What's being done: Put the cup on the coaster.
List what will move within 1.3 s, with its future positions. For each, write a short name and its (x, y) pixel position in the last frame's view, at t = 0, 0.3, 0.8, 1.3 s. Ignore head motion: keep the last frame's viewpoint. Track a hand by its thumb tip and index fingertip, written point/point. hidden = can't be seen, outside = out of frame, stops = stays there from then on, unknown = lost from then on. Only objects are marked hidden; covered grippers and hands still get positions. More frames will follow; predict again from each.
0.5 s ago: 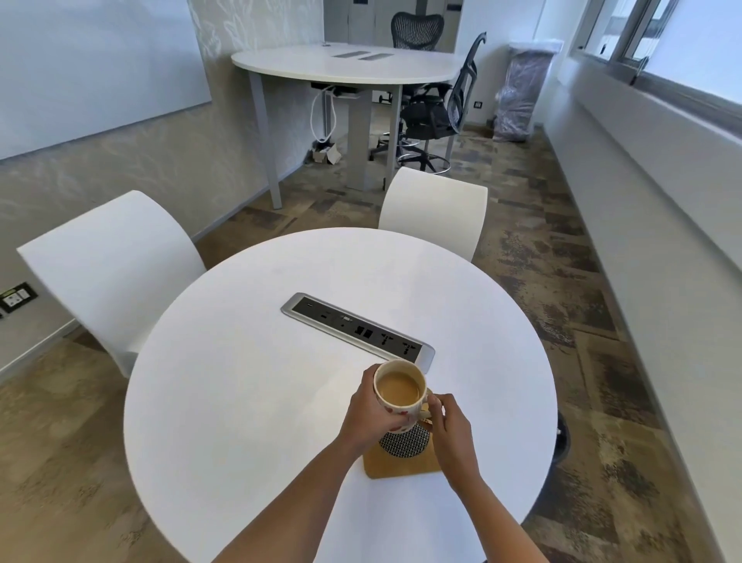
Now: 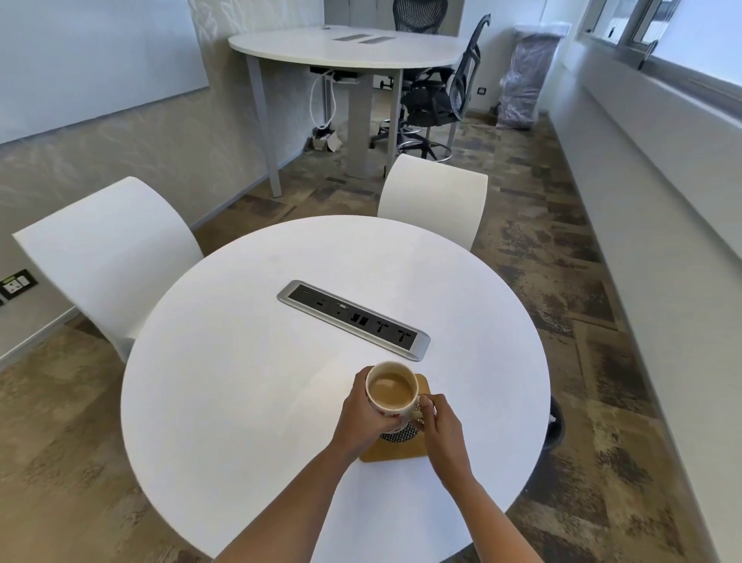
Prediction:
left hand: (412, 420)/(387, 371) (420, 422)/(393, 375) (426, 420)/(400, 371) (426, 424)/(403, 374)

